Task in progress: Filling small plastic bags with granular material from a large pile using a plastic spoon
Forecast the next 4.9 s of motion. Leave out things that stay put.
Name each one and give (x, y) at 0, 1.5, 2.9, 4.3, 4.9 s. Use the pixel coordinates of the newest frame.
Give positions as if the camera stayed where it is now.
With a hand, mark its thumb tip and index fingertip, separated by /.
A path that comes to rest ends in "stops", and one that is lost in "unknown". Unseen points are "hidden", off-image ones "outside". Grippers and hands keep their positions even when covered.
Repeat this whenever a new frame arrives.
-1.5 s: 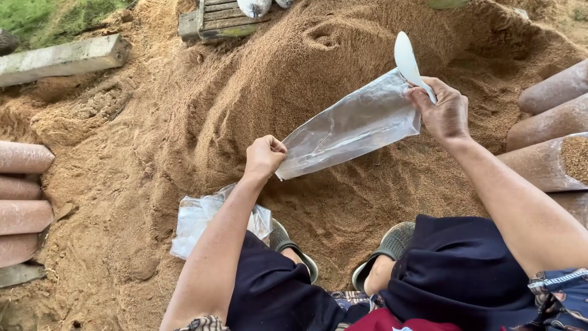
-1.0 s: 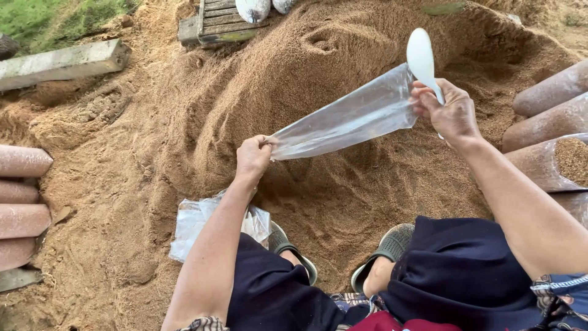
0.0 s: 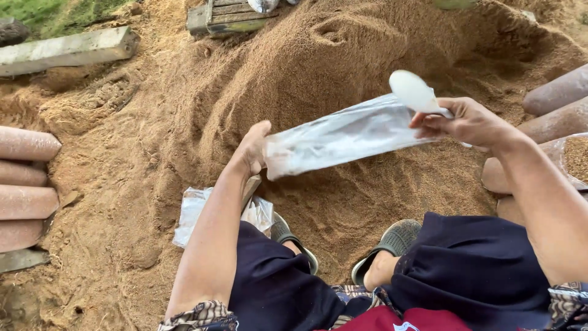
clear plastic bag: (349, 135) (362, 136) (336, 131) (404, 157) (387, 160)
white plastic spoon: (423, 99) (429, 93) (424, 142) (329, 137) (326, 157)
left hand: (268, 126)/(268, 133) (285, 138)/(287, 135) (253, 142)/(257, 119) (284, 113)/(288, 105) (293, 129)/(296, 124)
right hand: (427, 125)/(416, 122) (423, 126)/(413, 118) (441, 134)/(444, 155) (355, 134)/(329, 128) (349, 154)/(330, 145)

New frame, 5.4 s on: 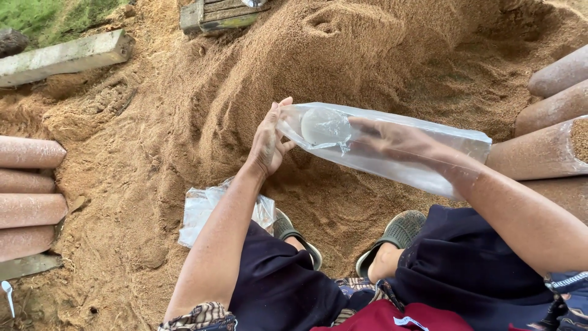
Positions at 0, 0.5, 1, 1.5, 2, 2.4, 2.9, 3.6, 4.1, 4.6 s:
clear plastic bag: (386, 147) (403, 148) (356, 171) (350, 172) (348, 173) (360, 191) (340, 200) (301, 174) (301, 158) (312, 155)
white plastic spoon: (338, 129) (335, 128) (367, 158) (366, 158) (352, 177) (356, 186) (345, 190) (368, 136) (342, 167) (333, 107)
left hand: (275, 102)/(290, 97) (301, 110)/(308, 113) (344, 147)/(341, 139) (348, 173)/(340, 166) (345, 188)/(336, 172) (348, 197)/(343, 186) (336, 208)/(335, 198) (281, 176)/(282, 160) (282, 155)/(286, 149) (294, 159)/(294, 147)
right hand: (360, 138)/(345, 120) (356, 138)/(340, 116) (382, 163)/(379, 158) (382, 160)/(374, 156) (372, 175)/(371, 176) (366, 188)/(371, 189) (351, 186)/(349, 189) (389, 140)/(382, 136) (349, 163)/(347, 165) (345, 111)/(343, 105)

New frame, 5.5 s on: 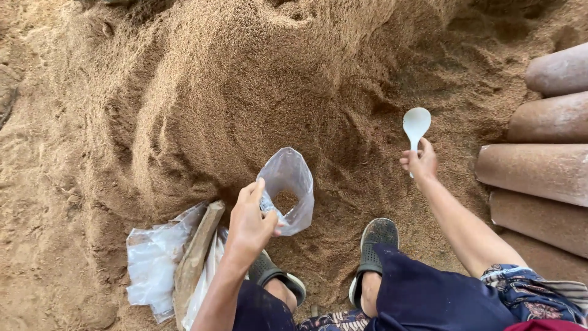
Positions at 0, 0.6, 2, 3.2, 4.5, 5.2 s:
clear plastic bag: (287, 190) (296, 194) (302, 186) (302, 191) (302, 192) (306, 199)
white plastic spoon: (415, 131) (336, 141) (352, 113) (366, 122) (347, 215) (326, 155)
left hand: (267, 214)/(258, 181) (283, 213)/(272, 179) (293, 210)/(272, 174) (291, 216)/(274, 179) (289, 219)/(275, 179) (293, 215)/(274, 178)
right hand: (408, 147)/(418, 135) (346, 155)/(342, 135) (356, 130)/(358, 108) (362, 133)/(370, 116) (363, 206)/(361, 207) (352, 164)/(339, 154)

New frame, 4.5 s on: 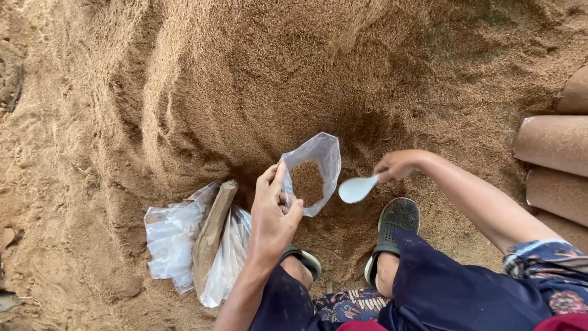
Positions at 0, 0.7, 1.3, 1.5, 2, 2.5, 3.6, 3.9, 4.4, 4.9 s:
white plastic spoon: (362, 187) (336, 131) (419, 105) (366, 117) (343, 131) (401, 50) (353, 129) (334, 127) (383, 113) (343, 127)
right hand: (380, 177)/(377, 178) (366, 141)/(351, 130) (407, 124)/(421, 104) (364, 127)/(371, 107) (365, 159)/(350, 125) (402, 81)/(409, 49) (373, 153)/(359, 121) (372, 142)/(353, 124) (381, 132)/(387, 107) (363, 153)/(350, 119)

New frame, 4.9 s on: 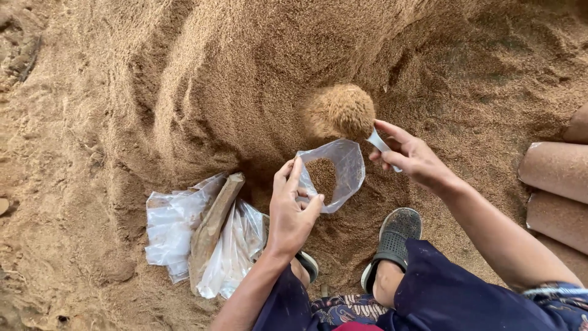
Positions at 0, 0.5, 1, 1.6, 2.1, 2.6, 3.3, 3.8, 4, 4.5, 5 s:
white plastic spoon: (366, 129) (406, 76) (390, 93) (354, 144) (376, 168) (367, 64) (354, 176) (387, 116) (383, 50) (372, 121) (357, 96)
left hand: (318, 197)/(296, 156) (318, 198)/(296, 155) (319, 198)/(297, 156) (315, 197)/(292, 155) (313, 200)/(292, 158) (316, 201)/(294, 159) (315, 206)/(296, 161) (314, 207)/(296, 162) stops
right hand: (383, 157)/(374, 122) (412, 110)/(410, 89) (390, 107)/(392, 89) (388, 158)/(367, 135) (395, 160)/(391, 158) (383, 69)/(376, 60) (390, 149)/(385, 163) (409, 113)/(405, 110) (406, 56)/(398, 45) (405, 116)/(391, 117) (392, 99)/(381, 100)

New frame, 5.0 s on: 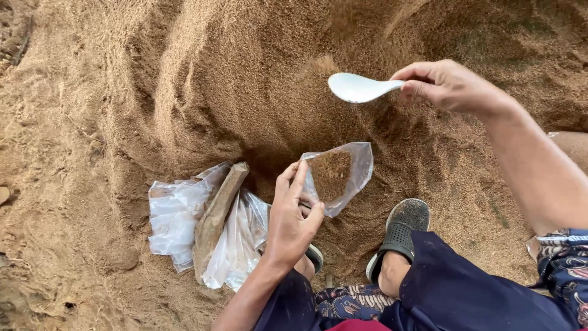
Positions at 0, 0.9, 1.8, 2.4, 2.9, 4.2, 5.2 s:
white plastic spoon: (367, 88) (361, 44) (376, 112) (381, 32) (352, 133) (381, 110) (382, 56)
left hand: (320, 207)/(303, 161) (319, 208)/(312, 163) (321, 209)/(309, 164) (321, 209)/(313, 164) (320, 207)/(305, 157) (318, 206)/(305, 161) (321, 211)/(311, 169)
right hand: (403, 91)/(391, 92) (385, 49)/(377, 34) (409, 111)/(404, 115) (402, 39)/(395, 25) (390, 119)/(383, 126) (409, 129)/(391, 105) (397, 63)/(393, 62)

